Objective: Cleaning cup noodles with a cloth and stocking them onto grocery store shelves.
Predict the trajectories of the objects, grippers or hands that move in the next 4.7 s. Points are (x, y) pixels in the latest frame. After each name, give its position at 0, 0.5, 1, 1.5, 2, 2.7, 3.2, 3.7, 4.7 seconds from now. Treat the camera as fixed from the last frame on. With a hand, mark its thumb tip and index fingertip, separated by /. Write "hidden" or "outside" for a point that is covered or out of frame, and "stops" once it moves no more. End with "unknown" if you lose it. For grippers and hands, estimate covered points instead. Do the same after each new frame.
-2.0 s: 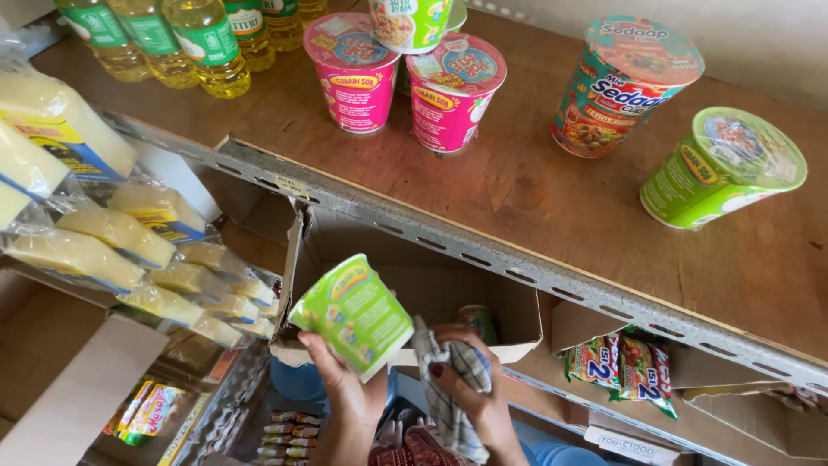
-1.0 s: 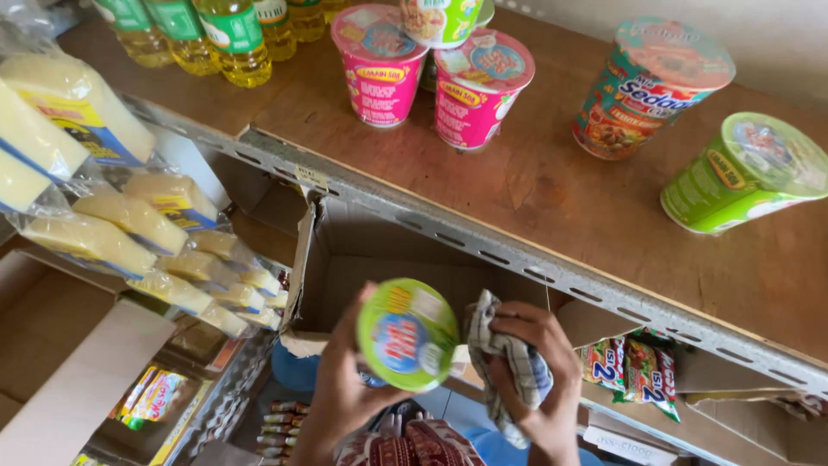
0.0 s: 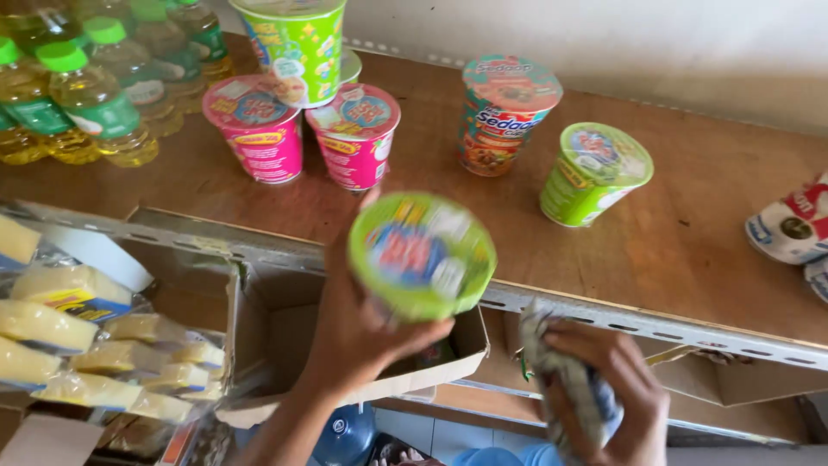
green Pop Mie noodle cup: (417, 263) (518, 181) (574, 175) (587, 181) stops
green Pop Mie noodle cup: (435, 342) (435, 342) (435, 342) (435, 342) (435, 342) (422, 341) (417, 374) (443, 331) (427, 381)
green Pop Mie noodle cup: (591, 175) (599, 173) (663, 200) (678, 207) stops
checkered cloth: (569, 384) (634, 243) (722, 258) (735, 319) (456, 397) (469, 385) (469, 374) (465, 364) (505, 414)
left hand: (450, 332)/(377, 202) (543, 210)/(502, 141) (578, 209)/(564, 140) (561, 276)/(558, 198) (403, 333)/(412, 317) (400, 340)/(410, 313) (398, 395)/(400, 347) (445, 383)/(422, 318) (404, 384)/(400, 323)
right hand: (549, 380)/(554, 338) (600, 226)/(633, 166) (701, 218)/(725, 209) (706, 310)/(725, 285) (452, 402)/(458, 367) (463, 389)/(473, 353) (456, 386)/(464, 351) (476, 365)/(476, 329) (486, 408)/(501, 385)

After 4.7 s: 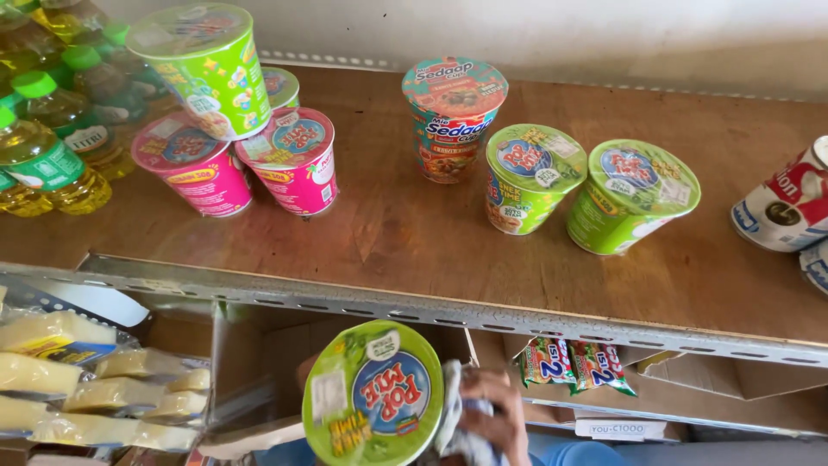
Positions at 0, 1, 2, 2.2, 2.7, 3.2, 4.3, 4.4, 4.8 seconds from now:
green Pop Mie noodle cup: (373, 395) (404, 397) (369, 346) (357, 340) (379, 373) (389, 371) (583, 119) (580, 118) (569, 120)
checkered cloth: (463, 421) (485, 407) (447, 420) (424, 426) (491, 410) (459, 400) (563, 414) (557, 408) (555, 399)
left hand: (345, 402)/(351, 337) (334, 388)/(365, 331) (288, 383)/(346, 322) (284, 377)/(343, 323) (409, 441)/(335, 327) (402, 422)/(356, 314) (568, 139)/(546, 108) (566, 138)/(541, 108) (562, 111)/(570, 96)
right hand: (446, 415)/(457, 392) (461, 405)/(472, 373) (432, 400)/(457, 377) (391, 414)/(417, 390) (483, 453)/(494, 429) (457, 434)/(450, 407) (549, 421)/(563, 402) (547, 417)/(559, 396) (546, 410)/(556, 387)

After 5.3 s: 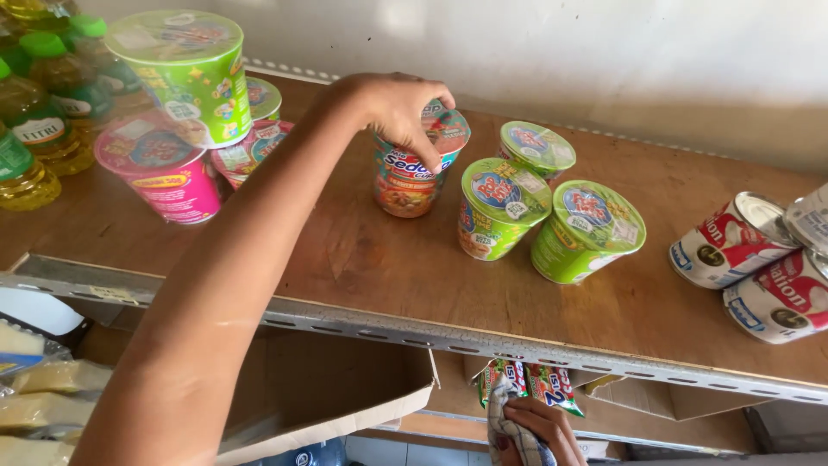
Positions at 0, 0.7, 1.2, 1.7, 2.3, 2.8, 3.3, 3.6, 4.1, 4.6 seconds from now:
green Pop Mie noodle cup: (498, 208) (498, 208) (498, 208) (498, 208) (513, 212) (516, 217) (538, 217) stops
green Pop Mie noodle cup: (583, 232) (583, 232) (583, 232) (583, 232) (591, 229) (610, 236) (620, 233) (620, 240) stops
teal and orange Sedaap noodle cup: (418, 160) (390, 162) (390, 162) (390, 162) (390, 162) (390, 162) (390, 162) (390, 162) (398, 164) (417, 165)
checkered cloth: (512, 425) (650, 357) (631, 323) (652, 320) (648, 312) (682, 305) (696, 306) (713, 314) (676, 368) (659, 375)
left hand: (431, 174)/(448, 104) (554, 228)/(543, 134) (524, 249)/(519, 149) (465, 132)/(479, 144) (514, 159)/(537, 165) (514, 153)/(525, 167) (554, 261)/(508, 163) (531, 272)/(486, 187) (417, 196)/(405, 128) (428, 212)/(411, 134)
right hand: (505, 432)/(514, 408) (614, 331)/(684, 252) (593, 311)/(653, 218) (619, 313)/(662, 212) (616, 292)/(646, 214) (652, 268)/(678, 243) (669, 269)/(688, 236) (693, 281)/(723, 242) (670, 331)/(690, 308) (637, 347)/(679, 341)

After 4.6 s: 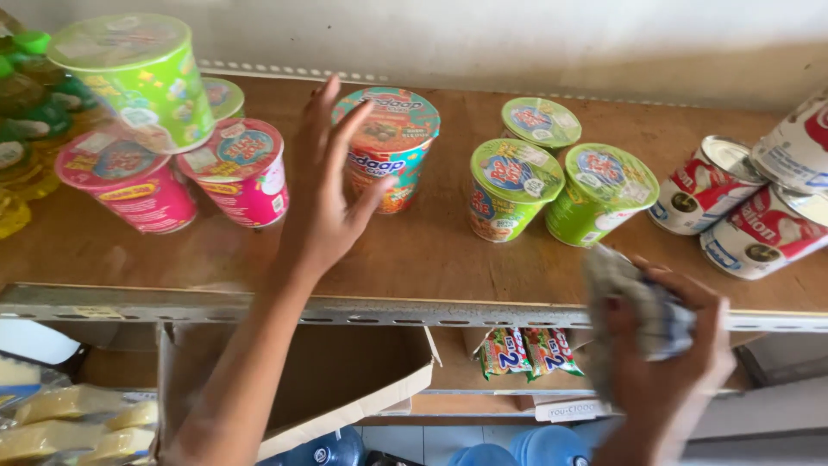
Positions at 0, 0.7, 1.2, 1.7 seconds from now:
checkered cloth: (634, 316) (599, 324) (309, 339) outside
left hand: (401, 190)/(373, 112) (293, 328)/(298, 318) (201, 413)/(197, 396) (196, 448)/(124, 452)
right hand: (611, 292)/(650, 281) (608, 341)/(593, 284) (337, 331)/(292, 296) (289, 465)/(253, 456)

